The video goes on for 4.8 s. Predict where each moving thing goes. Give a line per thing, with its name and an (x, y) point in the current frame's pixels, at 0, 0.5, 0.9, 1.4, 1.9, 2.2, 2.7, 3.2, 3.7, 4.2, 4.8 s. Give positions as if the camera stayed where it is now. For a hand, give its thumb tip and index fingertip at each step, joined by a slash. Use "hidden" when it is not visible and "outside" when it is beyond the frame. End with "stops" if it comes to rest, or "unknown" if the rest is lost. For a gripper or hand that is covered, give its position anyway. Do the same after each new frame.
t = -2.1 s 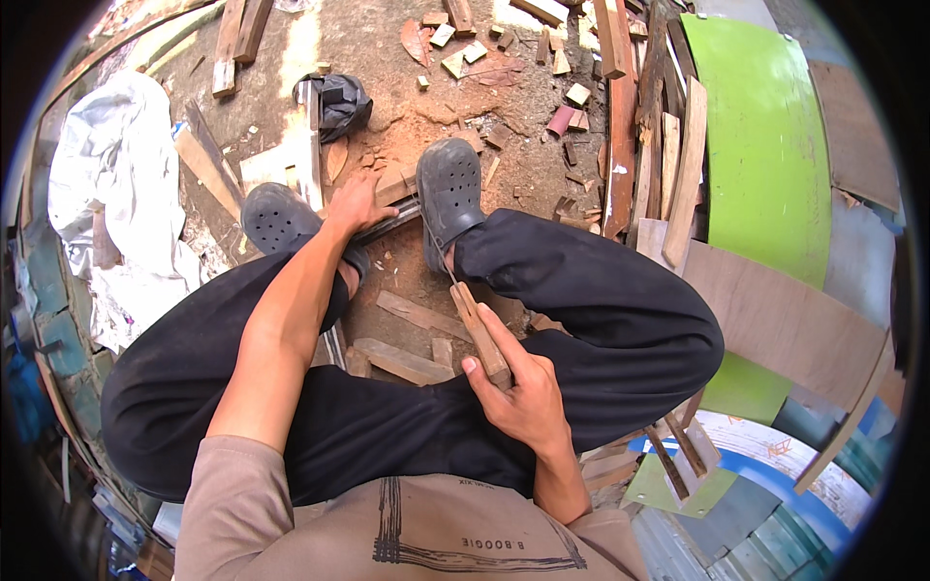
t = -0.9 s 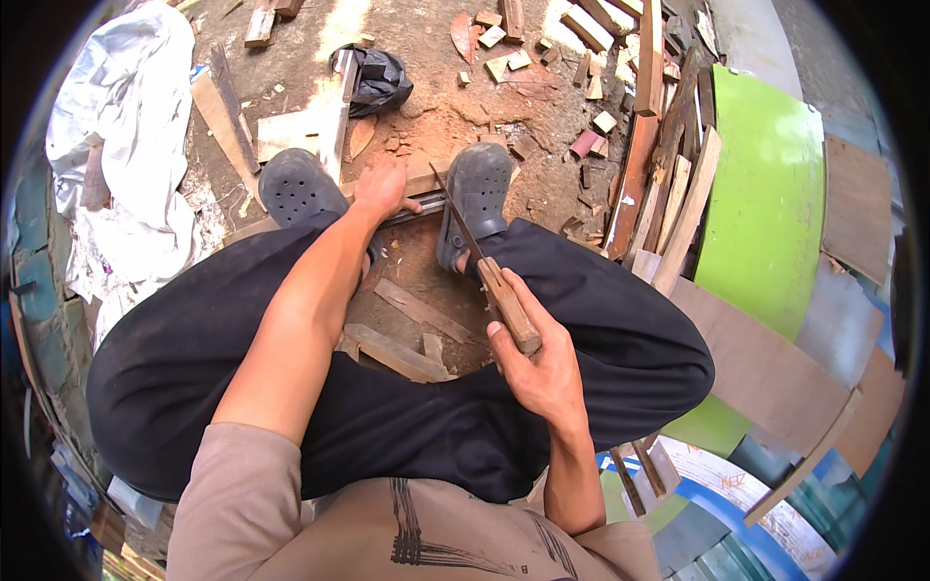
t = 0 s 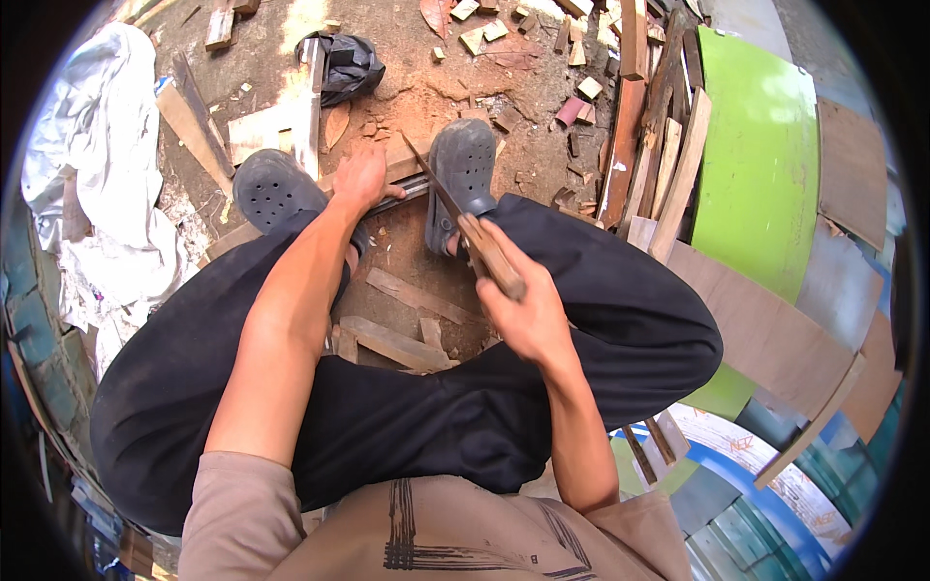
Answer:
wooden-handled hand saw: (465, 224) (438, 183) (437, 178) (438, 186) (463, 244) (433, 182) (463, 240) (474, 253) (447, 193) (430, 183) (474, 267)
right hand: (474, 277)/(478, 219) (455, 244)/(460, 195) (457, 244)/(461, 193) (452, 247)/(458, 198) (476, 297)/(481, 231) (440, 238)/(450, 190) (477, 303)/(479, 236) (484, 311)/(489, 239) (458, 248)/(468, 194) (429, 241)/(441, 191) (467, 319)/(483, 253)

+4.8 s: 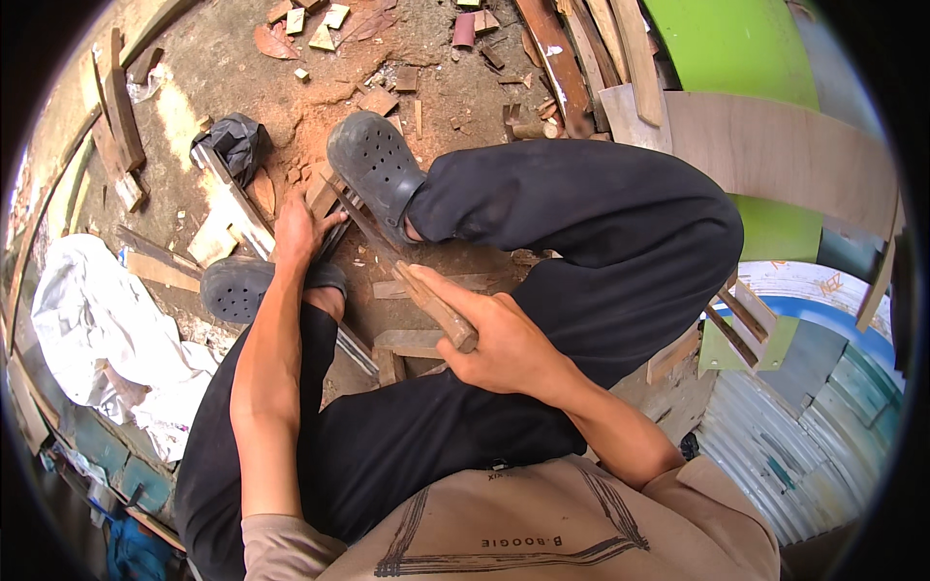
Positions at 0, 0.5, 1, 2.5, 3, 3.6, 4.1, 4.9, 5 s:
wooden-handled hand saw: (401, 269) (356, 225) (333, 210) (371, 234) (399, 260) (421, 269) (369, 229) (354, 217) (420, 270)
right hand: (421, 322)/(404, 250) (382, 281)/(368, 219) (368, 276)/(355, 220) (402, 281)/(380, 219) (457, 324)/(420, 252) (467, 322)/(439, 262) (422, 274)/(393, 218) (410, 265)/(385, 210) (465, 318)/(426, 254)

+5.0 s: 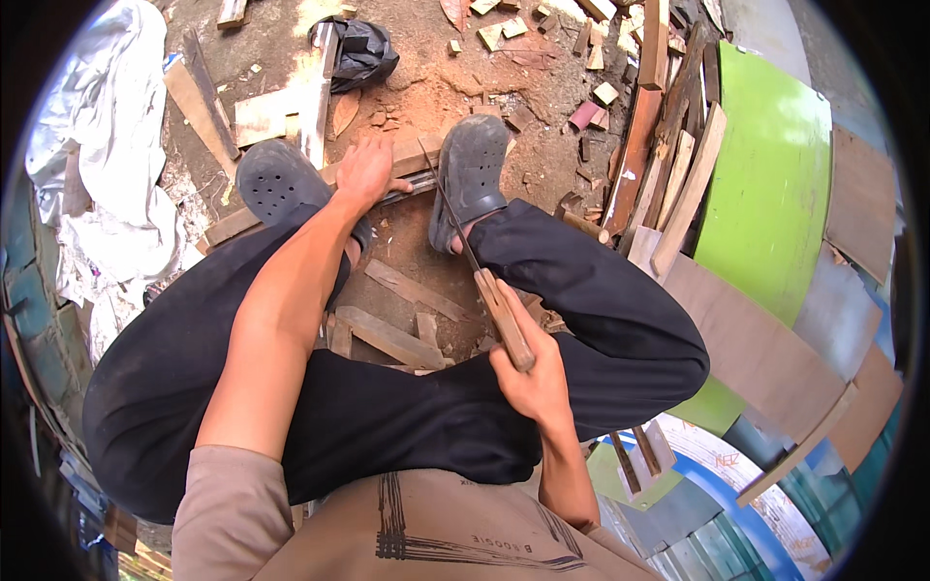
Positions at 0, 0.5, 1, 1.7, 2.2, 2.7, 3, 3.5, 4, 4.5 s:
wooden-handled hand saw: (482, 275) (478, 258) (449, 187) (464, 240) (457, 179) (454, 203) (459, 183) (452, 200) (485, 285) (510, 335)
long wooden batten: (323, 182) (323, 177) (324, 170) (330, 167) (340, 160) (336, 161) (345, 159) (337, 161) (332, 160) (333, 152)
right hand: (493, 333)/(496, 266) (482, 317)/(493, 245) (442, 254)/(458, 200) (457, 295)/(478, 233) (447, 237)/(459, 187) (457, 263)/(468, 214) (454, 238)/(466, 193) (453, 263)/(464, 212) (481, 325)/(493, 267) (517, 408)/(533, 339)

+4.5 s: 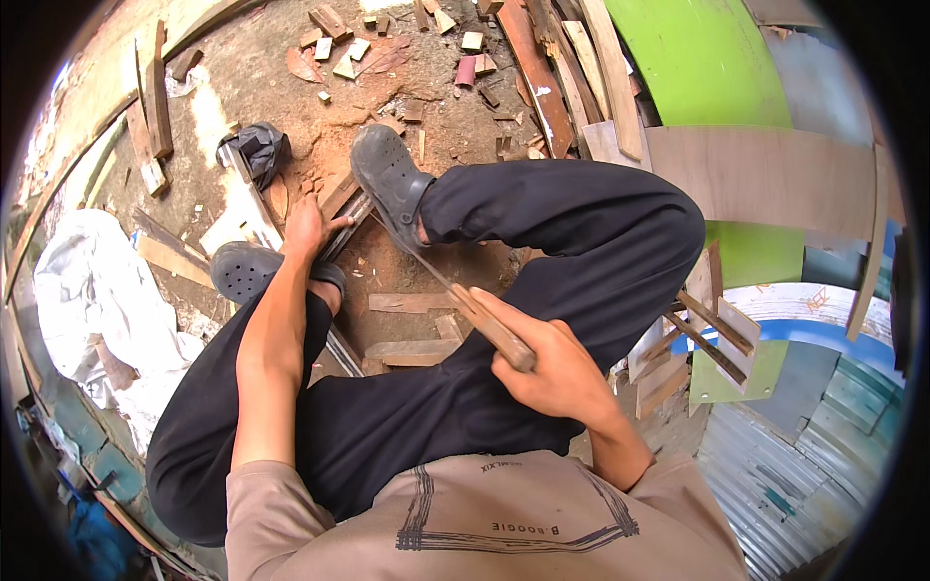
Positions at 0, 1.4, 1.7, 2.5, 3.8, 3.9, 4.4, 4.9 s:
wooden-handled hand saw: (455, 292) (451, 219) (458, 220) (456, 223) (440, 219) (434, 224) (405, 255) (367, 207)
left hand: (354, 220)/(317, 197) (351, 168)/(333, 182) (350, 163)/(339, 172) (351, 165)/(340, 175) (352, 208)/(318, 191) (352, 211)/(316, 196) (355, 227)/(318, 196) (356, 237)/(322, 205)
right hand: (504, 355)/(480, 283) (463, 271)/(467, 217) (464, 274)/(470, 219) (466, 278)/(469, 226) (454, 278)/(456, 220) (457, 285)/(456, 226) (433, 313)/(421, 248) (402, 273)/(392, 216)

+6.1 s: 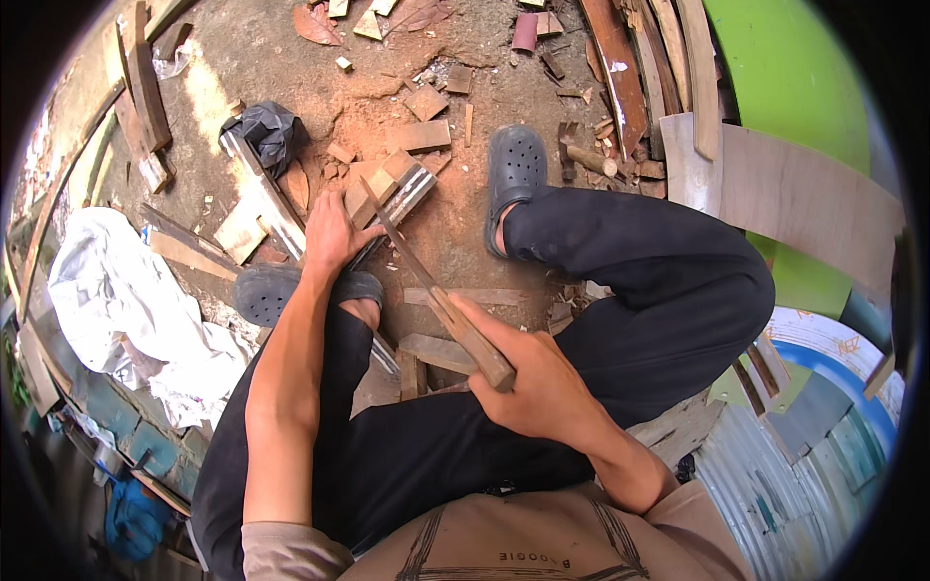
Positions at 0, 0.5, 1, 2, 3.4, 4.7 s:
wooden-handled hand saw: (437, 295) (508, 245) (493, 233) (479, 205) (420, 304) (450, 306)
long wooden batten: (318, 244) (317, 242) (327, 219) (323, 221) (330, 237) (326, 234)
left hand: (384, 229)/(343, 193) (386, 223)/(350, 175) (403, 182)/(369, 188) (403, 208)/(368, 172) (391, 239)/(347, 194) (388, 237)/(343, 198)
right hand: (457, 354)/(447, 273) (530, 342)/(535, 252) (516, 321)/(519, 239) (474, 282)/(488, 208) (460, 362)/(451, 296) (488, 376)/(481, 297)

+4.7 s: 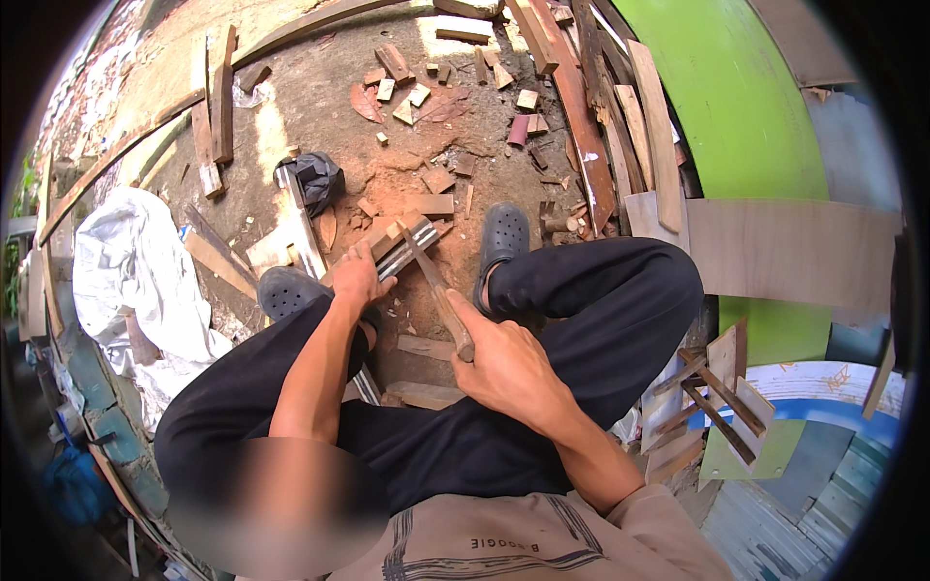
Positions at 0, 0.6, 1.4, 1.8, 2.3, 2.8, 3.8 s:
wooden-handled hand saw: (439, 290) (495, 265) (510, 270) (505, 268) (498, 266) (489, 267) (416, 276)
long wooden batten: (343, 269) (347, 266) (352, 264) (354, 264) (350, 257) (348, 266) (317, 303)
left hand: (394, 282)/(363, 244) (419, 253)/(390, 226) (427, 249)/(406, 210) (434, 249)/(409, 210) (405, 245)/(393, 228) (417, 264)/(395, 224) (347, 290)/(317, 281)
right hand: (463, 353)/(463, 289) (502, 312)/(513, 266) (510, 312)/(522, 268) (509, 311)/(520, 267) (501, 315)/(513, 270) (486, 320)/(501, 270) (433, 318)/(440, 271)

